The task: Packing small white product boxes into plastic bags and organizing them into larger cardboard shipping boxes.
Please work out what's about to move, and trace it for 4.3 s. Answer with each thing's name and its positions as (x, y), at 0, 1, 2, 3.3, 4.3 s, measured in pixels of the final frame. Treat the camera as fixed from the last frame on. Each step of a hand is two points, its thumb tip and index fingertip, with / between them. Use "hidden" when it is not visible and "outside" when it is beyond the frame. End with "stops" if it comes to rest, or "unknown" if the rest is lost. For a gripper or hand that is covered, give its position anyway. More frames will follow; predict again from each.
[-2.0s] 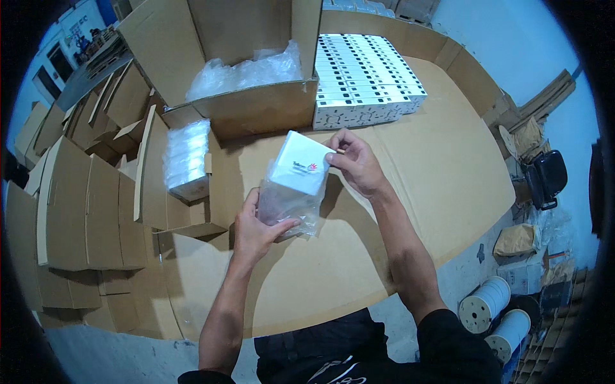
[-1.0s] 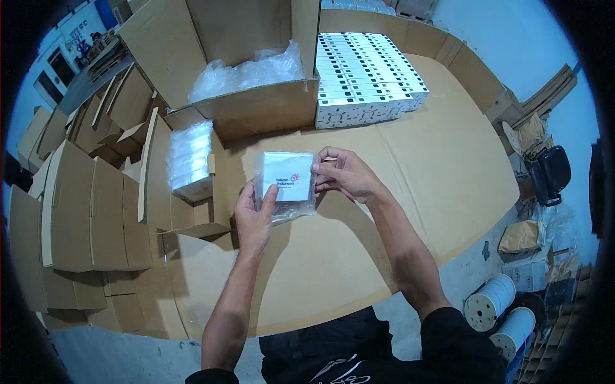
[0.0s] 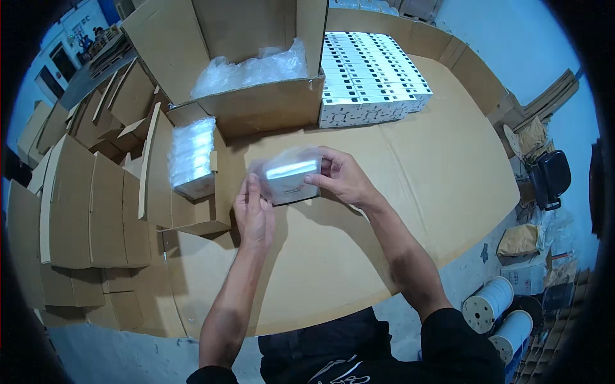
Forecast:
white product box with logo: (292, 181) (295, 188) (295, 185) (305, 178) (196, 181)
clear plastic bag: (287, 176) (292, 185) (289, 184) (302, 178) (192, 183)
left hand: (252, 175)/(260, 164) (278, 182)/(270, 188) (272, 194)/(253, 190) (302, 206)/(283, 179) (300, 231)/(287, 209)
right hand: (306, 179)/(301, 161) (311, 178)/(320, 180) (316, 187)/(308, 172) (328, 176)/(321, 164) (226, 171)/(212, 159)

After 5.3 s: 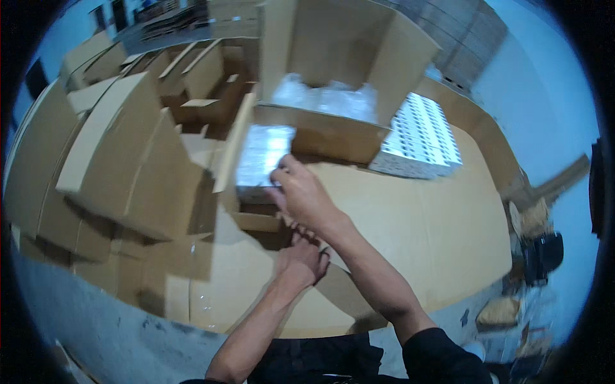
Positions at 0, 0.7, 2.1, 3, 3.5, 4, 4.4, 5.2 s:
white product box with logo: hidden (456, 164) (380, 193) (350, 186) (363, 187) stops
clear plastic bag: hidden hidden hidden hidden hidden (290, 99) (319, 74) (335, 213)
left hand: (322, 258)/(314, 237) (310, 250)/(312, 229) (330, 196)/(330, 188) (324, 202)/(314, 164) (334, 108)/(333, 101) (295, 92)/(289, 87) (306, 58)/(304, 57) (316, 187)/(317, 184)
right hand: (270, 190)/(271, 178) (446, 166)/(453, 151) (368, 205)/(372, 191) (347, 208)/(356, 182) (347, 220)/(356, 182) (351, 217)/(358, 180) (353, 216)/(359, 180) (353, 217)/(351, 214)

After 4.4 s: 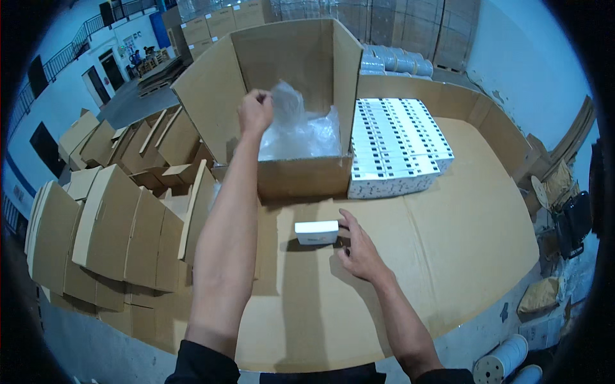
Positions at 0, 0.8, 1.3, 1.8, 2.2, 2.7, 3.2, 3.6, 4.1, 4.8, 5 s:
clear plastic bag: (286, 109) (312, 254) (326, 217) (326, 214) (320, 218) (328, 250) (324, 265) (314, 260) (315, 267) (331, 260) (331, 263)
left hand: (269, 97)/(268, 97) (285, 233)/(287, 230) (284, 245)/(269, 233) (307, 249)/(304, 247) (297, 247)/(298, 238) (310, 262)/(307, 250) (312, 258)/(310, 246) (298, 243)/(296, 243) (284, 243)/(272, 236) (332, 277)/(323, 264) (330, 277)/(324, 259)
right hand: (344, 248)/(344, 211) (333, 255)/(334, 251) (350, 238)/(352, 239) (353, 231)/(355, 229) (357, 233)/(359, 230) (337, 250)/(333, 242) (342, 242)/(339, 235) (333, 243)/(333, 246) (330, 243)/(327, 250) (362, 230)/(366, 222) (344, 246)/(347, 233)

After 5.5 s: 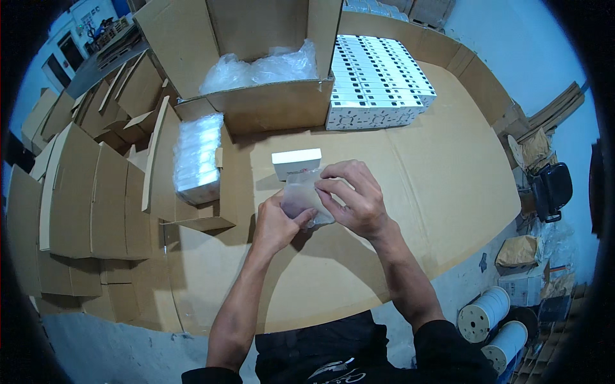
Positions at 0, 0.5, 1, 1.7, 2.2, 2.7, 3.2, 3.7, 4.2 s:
white product box with logo: (297, 163) (297, 163) (297, 163) (308, 150) (336, 120) (319, 140) (317, 150) (310, 163) (305, 198)
clear plastic bag: (307, 199) (304, 201) (307, 189) (305, 191) (301, 188) (300, 187) (298, 190) (298, 186) (303, 195)
left hand: (312, 214)/(301, 200) (317, 220)/(306, 197) (310, 217)/(302, 201) (305, 212)/(296, 196) (302, 211)/(292, 193) (300, 208)/(290, 192) (298, 207)/(288, 195) (300, 205)/(289, 191) (293, 186)/(290, 180)
right hand: (324, 194)/(324, 185) (313, 201)/(312, 188) (342, 142)/(334, 117) (326, 158)/(325, 138) (357, 139)/(366, 128) (347, 145)/(352, 137) (343, 151)/(350, 142) (334, 159)/(340, 149) (324, 165)/(320, 157)

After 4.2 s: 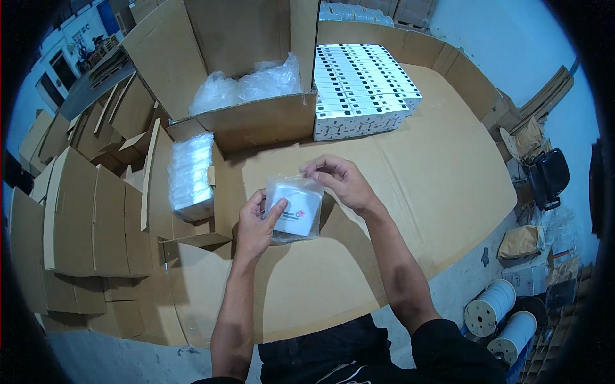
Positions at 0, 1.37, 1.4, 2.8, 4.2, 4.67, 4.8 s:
white product box with logo: (295, 210) (288, 186) (286, 185) (289, 190) (287, 186) (209, 171) (202, 190)
clear plastic bag: (294, 206) (284, 182) (283, 181) (284, 188) (288, 184) (209, 170) (201, 189)
left hand: (284, 199)/(281, 192) (272, 185)/(266, 168) (275, 187)/(268, 168) (270, 183)/(264, 187) (286, 212)/(266, 185) (293, 262)/(277, 235) (293, 263)/(277, 235)
right hand: (313, 176)/(309, 168) (294, 195)/(290, 170) (296, 192)/(291, 166) (309, 189)/(303, 173) (315, 185)/(307, 173) (248, 178)/(242, 160) (240, 190)/(233, 174)

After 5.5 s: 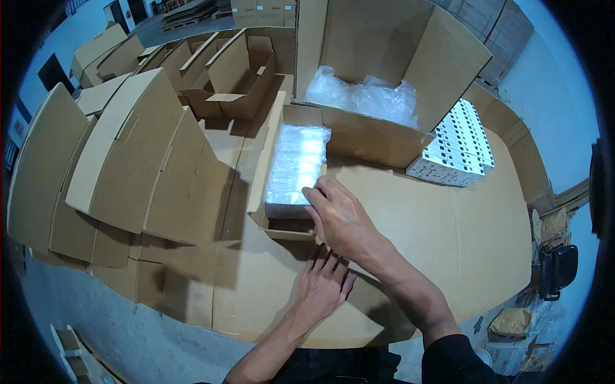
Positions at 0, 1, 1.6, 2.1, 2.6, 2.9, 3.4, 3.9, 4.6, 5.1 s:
white product box with logo: hidden (486, 169) (477, 170) (479, 190) (390, 197) (377, 182) (371, 192) stops
clear plastic bag: hidden hidden hidden hidden hidden hidden hidden hidden (333, 89) (397, 53)
left hand: (352, 280)/(345, 257) (362, 223)/(364, 199) (360, 213)/(362, 191) (363, 213)/(365, 194) (364, 188)/(371, 184) (362, 191)/(359, 171) (354, 199)/(357, 175) (376, 181)/(370, 160) (347, 94)/(332, 87) (386, 44)/(379, 43)
right hand: (309, 209)/(307, 194) (474, 184)/(482, 166) (475, 180)/(486, 163) (481, 199)/(486, 190) (399, 205)/(405, 191) (389, 202)/(393, 194) (386, 208)/(394, 189) (388, 212)/(398, 184) (389, 207)/(396, 181) (395, 203)/(402, 181)

